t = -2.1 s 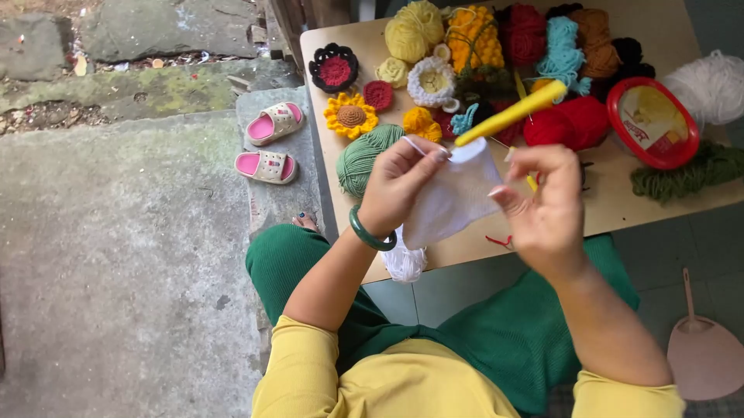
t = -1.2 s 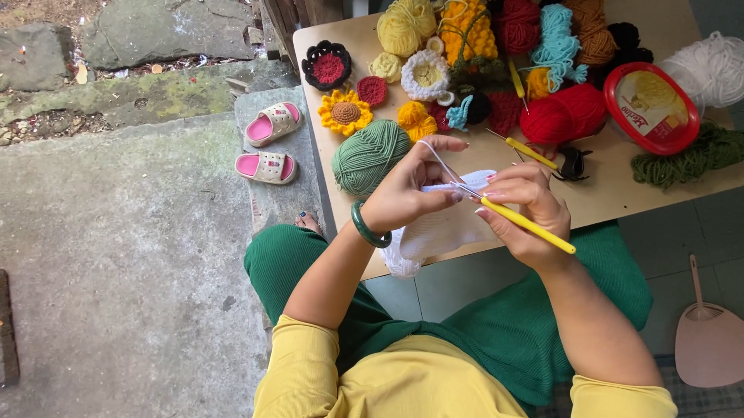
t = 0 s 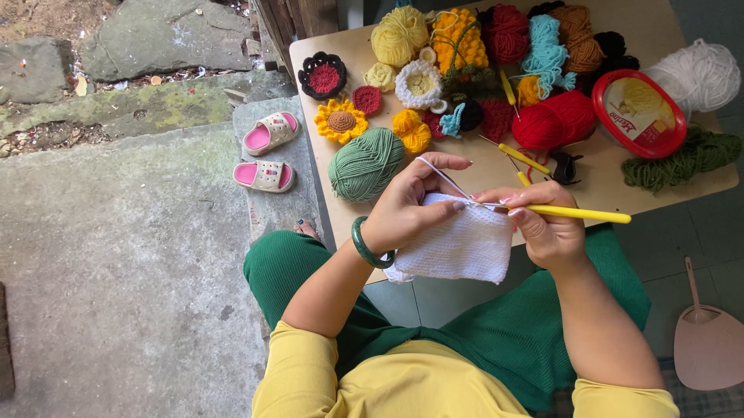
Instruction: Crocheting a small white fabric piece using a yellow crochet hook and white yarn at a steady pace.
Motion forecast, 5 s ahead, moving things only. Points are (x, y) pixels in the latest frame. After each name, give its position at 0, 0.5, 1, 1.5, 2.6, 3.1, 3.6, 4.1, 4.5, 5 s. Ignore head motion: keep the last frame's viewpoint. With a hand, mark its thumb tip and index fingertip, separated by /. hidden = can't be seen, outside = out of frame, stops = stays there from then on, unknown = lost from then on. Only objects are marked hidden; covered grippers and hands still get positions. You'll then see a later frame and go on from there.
yellow crochet hook: (558, 211) (534, 240) (510, 247) (557, 247) (566, 245) (560, 242) (562, 221) (572, 234) (571, 236) (571, 248)
white crocheted fabric piece: (456, 242) (463, 228) (468, 232) (456, 242) (461, 243) (470, 251) (471, 257) (464, 260) (470, 258) (469, 265)
left hand: (462, 207)/(467, 158) (460, 199)/(461, 159) (479, 202)/(466, 156) (466, 213)/(471, 150) (477, 220)/(482, 141) (490, 226)/(495, 153) (486, 236)/(498, 160) (474, 239)/(499, 174) (477, 235)/(507, 175) (470, 233)/(509, 185)
right hand: (512, 209)/(507, 208) (486, 220)/(483, 211) (483, 218)/(480, 211) (506, 224)/(497, 224) (522, 239)/(507, 227) (515, 233)/(508, 222) (528, 225)/(511, 217) (521, 238)/(509, 232) (520, 235)/(509, 230) (515, 245)/(507, 242)

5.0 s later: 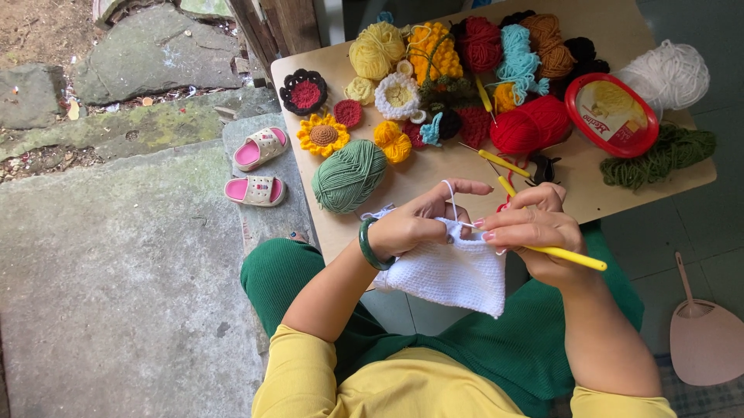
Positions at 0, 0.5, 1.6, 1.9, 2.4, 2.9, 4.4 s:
yellow crochet hook: (545, 248) (551, 222) (550, 211) (549, 233) (500, 259) (535, 257) (542, 193)
white crocheted fabric piece: (451, 269) (452, 273) (455, 252) (458, 248) (467, 233) (457, 254) (452, 244)
left hand: (451, 239)/(487, 189) (452, 246)/(490, 198) (459, 220)/(461, 175) (456, 215)/(454, 172) (464, 208)/(451, 167) (465, 222)/(473, 176) (454, 217)/(465, 158)
right hand: (493, 248)/(485, 245) (503, 232)/(491, 228) (511, 217)/(499, 217) (499, 228)/(491, 226) (469, 224)/(466, 220) (487, 237)/(484, 232) (512, 197)/(496, 194)

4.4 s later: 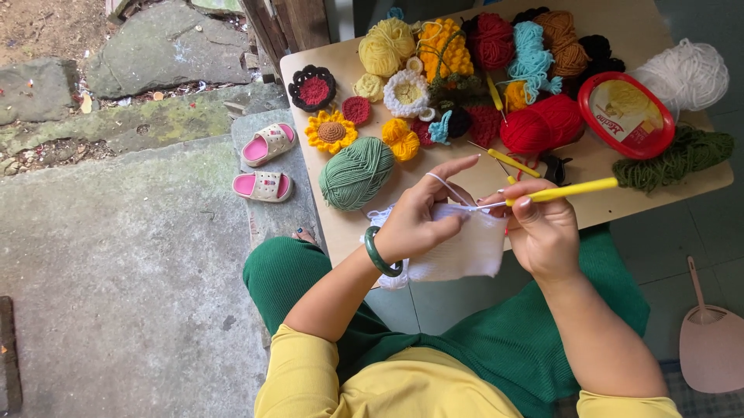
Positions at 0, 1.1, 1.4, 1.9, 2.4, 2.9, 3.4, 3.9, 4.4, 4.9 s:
yellow crochet hook: (552, 194) (555, 235) (553, 242) (553, 224) (538, 226) (557, 206) (508, 266) (537, 264) (562, 226) (553, 232)
white crocheted fabric piece: (459, 244) (450, 270) (449, 271) (451, 265) (462, 249) (461, 250) (467, 235) (462, 257) (461, 243) (459, 257)
left hand: (461, 216)/(474, 157) (464, 242)/(485, 175) (456, 238)/(489, 183) (456, 240)/(488, 185) (480, 229)/(480, 168) (465, 217)/(467, 166) (466, 207)/(454, 160) (468, 232)/(476, 173) (462, 216)/(467, 156) (474, 236)/(477, 169)
right hand: (522, 198)/(505, 194) (508, 238)/(500, 237) (502, 243)/(494, 244) (510, 230)/(496, 228) (496, 223)/(485, 214) (524, 211)/(508, 211) (476, 234)/(470, 232) (488, 251)/(486, 244) (527, 223)/(509, 217) (513, 236)/(500, 222)

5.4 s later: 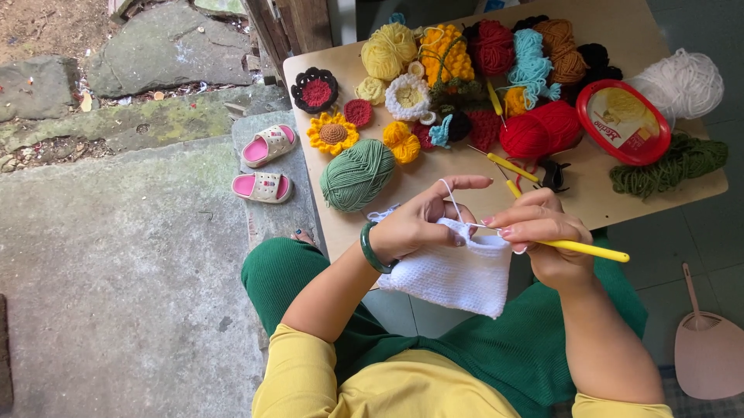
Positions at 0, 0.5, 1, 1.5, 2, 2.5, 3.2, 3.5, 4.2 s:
yellow crochet hook: (558, 243) (552, 214) (548, 216) (541, 217) (551, 208) (549, 253) (515, 273) (529, 266) (544, 256)
white crocheted fabric piece: (453, 269) (461, 261) (460, 254) (461, 254) (465, 257) (468, 252) (457, 259) stops
left hand: (465, 243)/(486, 180) (470, 241)/(481, 177) (471, 228)/(475, 173) (473, 227)/(454, 153) (463, 218)/(457, 157) (462, 219)/(453, 161) (465, 227)/(469, 171) (462, 232)/(458, 157) (463, 232)/(468, 158)
right hand: (512, 245)/(501, 241) (517, 224)/(504, 217) (519, 218)/(507, 210) (503, 222)/(492, 216) (521, 213)/(509, 213) (494, 238)/(489, 235) (478, 248)/(475, 245) (482, 247)/(482, 240) (493, 239)/(491, 238)

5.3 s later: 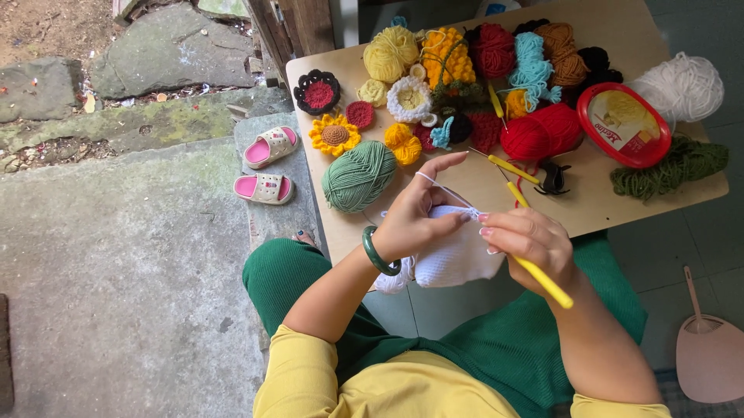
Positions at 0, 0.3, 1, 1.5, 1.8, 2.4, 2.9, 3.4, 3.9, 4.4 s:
yellow crochet hook: (529, 265) (554, 201) (552, 226) (557, 226) (563, 241) (562, 244) (554, 213) (525, 233) (532, 201) (554, 184)
white crocheted fabric piece: (457, 248) (457, 242) (459, 264) (454, 286) (451, 291) (449, 292) (452, 287) (457, 255) (471, 256) (494, 235)
left hand: (466, 220)/(464, 152) (463, 222)/(473, 159) (481, 241)/(483, 169) (473, 257)/(482, 173) (472, 262)/(486, 178) (468, 263)/(488, 182) (474, 267)/(493, 185) (476, 234)/(461, 156) (452, 189)/(462, 199) (411, 185)/(398, 193)
right hand: (483, 236)/(480, 239) (521, 204)/(505, 205) (513, 230)/(503, 222) (520, 235)/(505, 233) (518, 248)/(505, 247) (515, 254)/(503, 251) (523, 227)/(508, 228) (483, 227)/(474, 218) (498, 206)/(485, 202) (512, 189)/(503, 188)

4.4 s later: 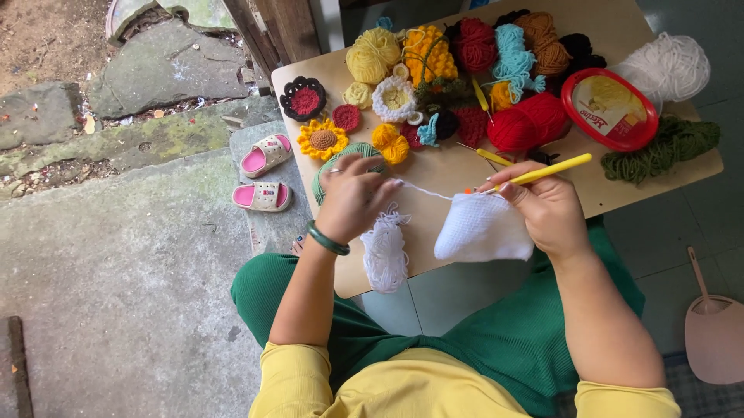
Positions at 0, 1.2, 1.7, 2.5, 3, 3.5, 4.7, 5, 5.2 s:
yellow crochet hook: (538, 174) (511, 181) (508, 213) (522, 209) (483, 260) (471, 257) (515, 214) (519, 204) (520, 211)
white crocheted fabric piece: (482, 229) (449, 224) (439, 235) (433, 242) (443, 213) (442, 238) (427, 200) (436, 226) (436, 241)
left hand: (399, 184)/(388, 193) (404, 197)/(425, 196) (442, 219)/(435, 158) (437, 219)/(433, 168) (438, 207)/(425, 170) (445, 209)/(438, 172) (428, 199)/(437, 181) (444, 220)/(438, 164) (446, 227)/(445, 168)
right hand: (497, 182)/(489, 182) (470, 193)/(461, 191) (458, 213)/(452, 209) (484, 211)/(475, 215) (446, 238)/(446, 232) (444, 231)/(439, 230) (476, 207)/(464, 203) (489, 204)/(477, 203) (488, 213)/(477, 209)

